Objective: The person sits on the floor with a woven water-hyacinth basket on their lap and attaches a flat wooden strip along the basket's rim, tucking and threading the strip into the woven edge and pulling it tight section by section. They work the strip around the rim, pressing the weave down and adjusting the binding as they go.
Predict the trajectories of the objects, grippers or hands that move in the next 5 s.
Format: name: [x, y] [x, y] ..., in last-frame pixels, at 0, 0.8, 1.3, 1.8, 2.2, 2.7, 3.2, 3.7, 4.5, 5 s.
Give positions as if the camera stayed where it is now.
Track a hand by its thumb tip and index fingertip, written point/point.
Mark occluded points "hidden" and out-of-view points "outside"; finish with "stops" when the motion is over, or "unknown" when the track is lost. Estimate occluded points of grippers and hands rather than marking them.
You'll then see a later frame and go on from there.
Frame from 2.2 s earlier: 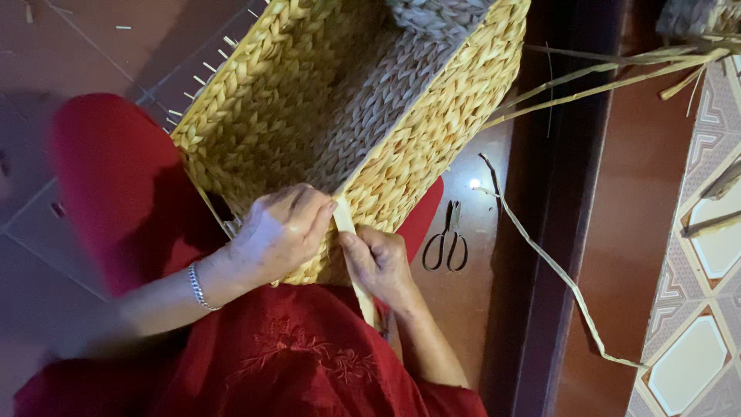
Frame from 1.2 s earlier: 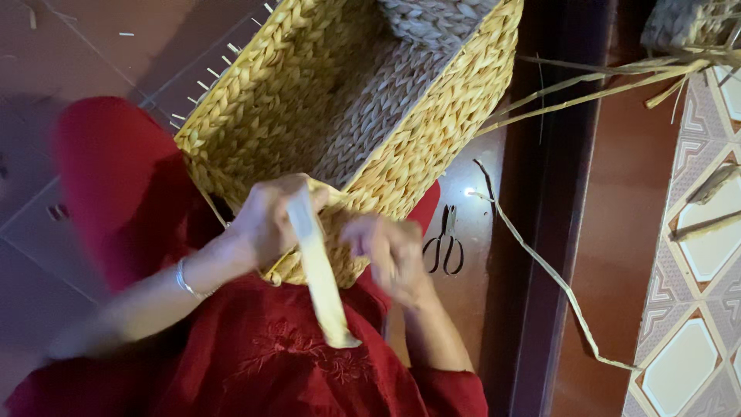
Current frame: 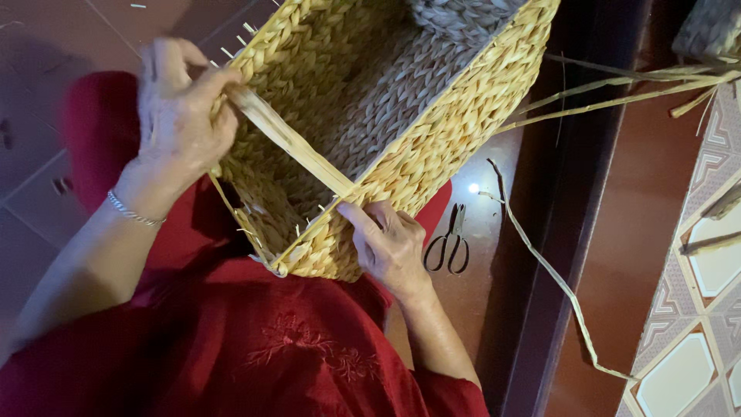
flat pale binding strip: [284, 137] [329, 144] [328, 151] [360, 245] [356, 251] [352, 257] [361, 260] [247, 121] [288, 133] [300, 167]
left hand: [244, 100]/[244, 85] [332, 200]/[345, 180] [331, 194]/[342, 179] [333, 204]/[340, 191] [331, 214]/[323, 205] [337, 217]/[318, 219] [329, 229]/[332, 203] [321, 193]/[317, 210] [260, 137]/[269, 108] [291, 165]/[303, 171]
right hand: [359, 224]/[343, 204] [348, 217]/[350, 204] [349, 208]/[361, 206] [393, 294]/[404, 300] [385, 293]/[395, 267] [344, 253]/[355, 273] [359, 268]/[365, 287] [357, 204]/[352, 180] [346, 221]/[343, 211] [342, 234]/[327, 219]

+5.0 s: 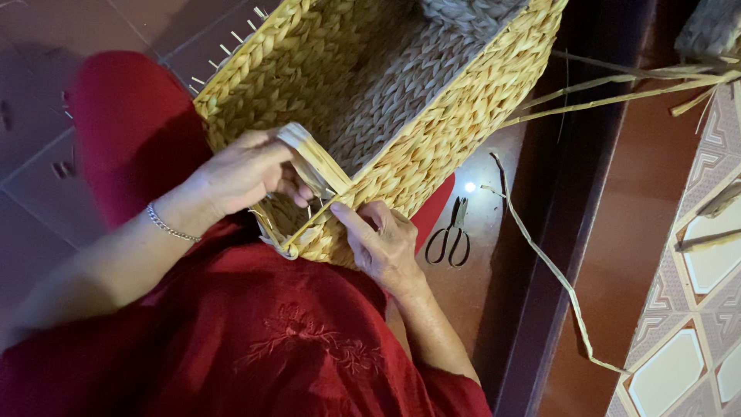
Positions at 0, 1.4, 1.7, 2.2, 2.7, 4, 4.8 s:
woven water-hyacinth basket: [370, 110] [368, 107] [367, 108] [366, 110] [366, 116] [301, 80] [297, 81]
flat pale binding strip: [310, 154] [324, 163] [354, 236] [356, 247] [342, 240] [365, 213] [359, 211]
left hand: [301, 152]/[313, 158] [325, 190]/[335, 165] [327, 202]/[341, 176] [327, 214]/[325, 200] [332, 218]/[329, 203] [334, 158]/[327, 154] [327, 175]/[327, 137]
right hand: [351, 221]/[338, 205] [345, 213]/[355, 215] [391, 276]/[396, 279] [385, 272]/[380, 253] [339, 250]/[346, 268] [383, 156]/[388, 154] [365, 210]/[367, 228]

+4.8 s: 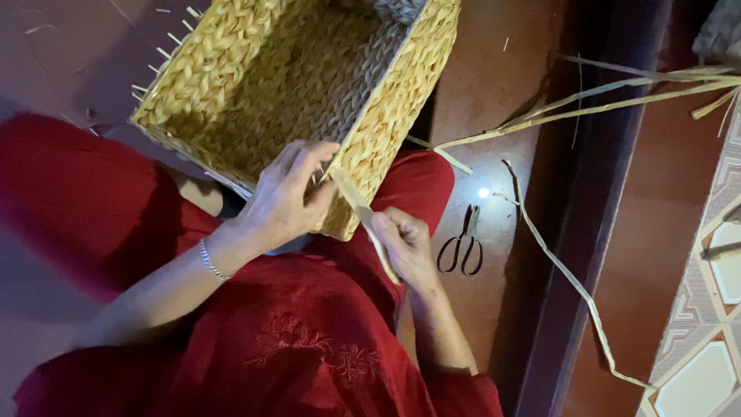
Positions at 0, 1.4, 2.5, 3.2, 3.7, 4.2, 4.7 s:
flat pale binding strip: [366, 220] [299, 146] [313, 151] [344, 231] [335, 223] [331, 228] [311, 239]
left hand: [332, 185]/[331, 147] [285, 140]/[293, 144] [310, 161]/[319, 157] [310, 196]/[322, 177] [317, 197]/[307, 191] [321, 198]/[310, 197] [306, 209]/[312, 178]
right hand: [372, 219]/[374, 238] [331, 187]/[346, 133] [329, 191]/[336, 194] [366, 264]/[376, 266] [335, 225]/[343, 249] [330, 239]/[330, 260] [324, 243]/[326, 260]

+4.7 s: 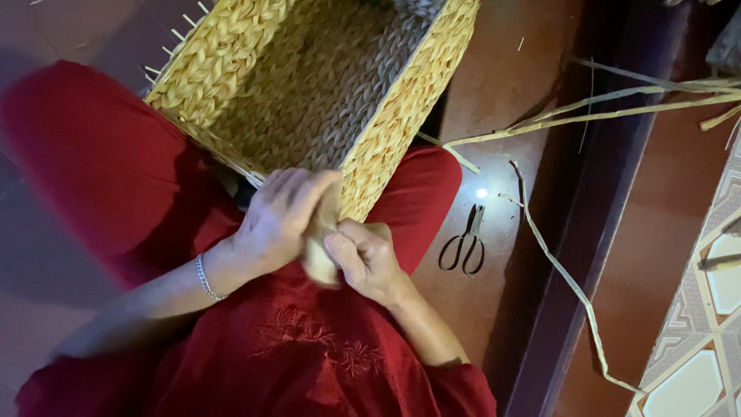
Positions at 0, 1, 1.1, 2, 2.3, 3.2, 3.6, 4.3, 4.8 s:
flat pale binding strip: [324, 232] [301, 159] [306, 162] [318, 171] [319, 171] [338, 227] [334, 223] [335, 224] [293, 169]
left hand: [321, 201]/[330, 171] [275, 147]/[286, 139] [282, 153]/[292, 146] [316, 195]/[322, 177] [317, 194]/[331, 169] [322, 211]/[323, 179] [321, 207]/[310, 209] [317, 226]/[322, 180] [300, 177]/[286, 118]
right hand: [337, 236]/[337, 254] [328, 199]/[350, 189] [329, 199]/[350, 191] [331, 201]/[342, 193] [329, 201]/[336, 191] [361, 219]/[347, 242] [337, 239]/[348, 266] [337, 244]/[339, 265] [327, 200]/[333, 174]

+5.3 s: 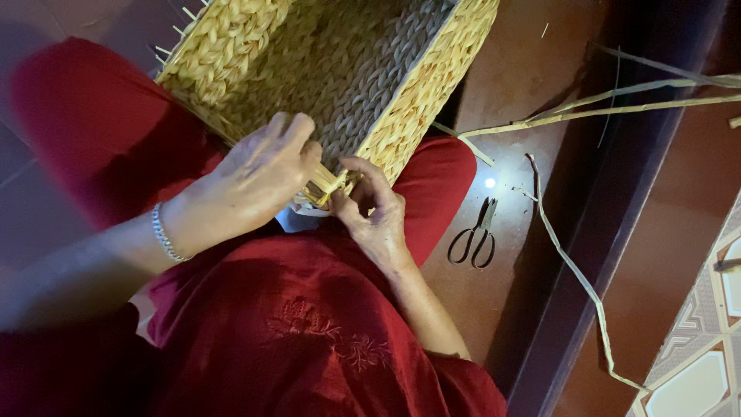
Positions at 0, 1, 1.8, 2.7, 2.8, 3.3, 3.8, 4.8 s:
woven water-hyacinth basket: [331, 76] [330, 79] [331, 77] [328, 84] [326, 86] [327, 88] [326, 85] [329, 94]
flat pale binding strip: [322, 177] [329, 182] [330, 185] [341, 213] [340, 216] [331, 221] [307, 178] [407, 187]
left hand: [295, 172]/[302, 154] [322, 190]/[332, 171] [320, 192]/[332, 179] [328, 219]/[314, 204] [328, 220]/[313, 208] [324, 227]/[332, 206] [315, 182]/[318, 173] [413, 167]/[399, 164]
right hand: [338, 194]/[346, 162] [341, 198]/[357, 189] [347, 204]/[353, 203] [342, 226]/[356, 245] [341, 232]/[356, 251] [319, 250]/[349, 256] [321, 215]/[339, 220] [410, 202]/[449, 158]

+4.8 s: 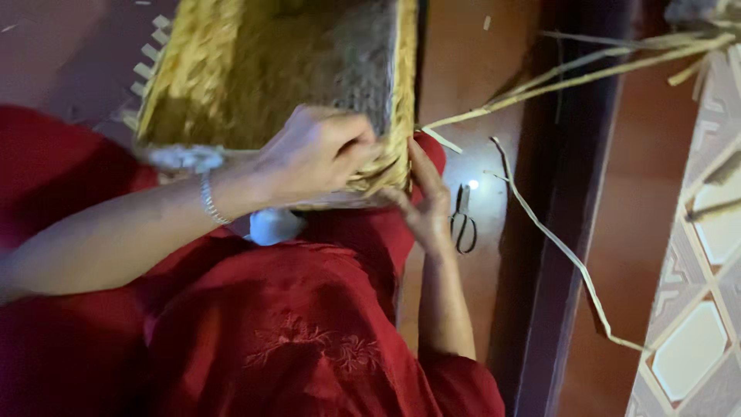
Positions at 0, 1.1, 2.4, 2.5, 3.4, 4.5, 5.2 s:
woven water-hyacinth basket: [284, 93] [312, 91] [308, 94] [309, 94] [317, 95] [338, 93] [332, 84]
flat pale binding strip: [370, 168] [441, 104] [438, 111] [439, 111] [444, 125] hidden hidden
long dried hyacinth strand: hidden [442, 195] [442, 195] [442, 195] [442, 195] [534, 202] [437, 99]
left hand: [373, 148]/[359, 147] [423, 98]/[429, 95] [423, 120]/[425, 104] [423, 122]/[423, 107] [429, 140]/[431, 123] [444, 134]/[438, 115] [438, 102]/[443, 95]
right hand: [381, 190]/[411, 143] [432, 131]/[443, 116] [430, 142]/[453, 131] [431, 143]/[455, 132] [445, 143]/[434, 169] [459, 188]/[450, 192] [459, 133]/[474, 126]

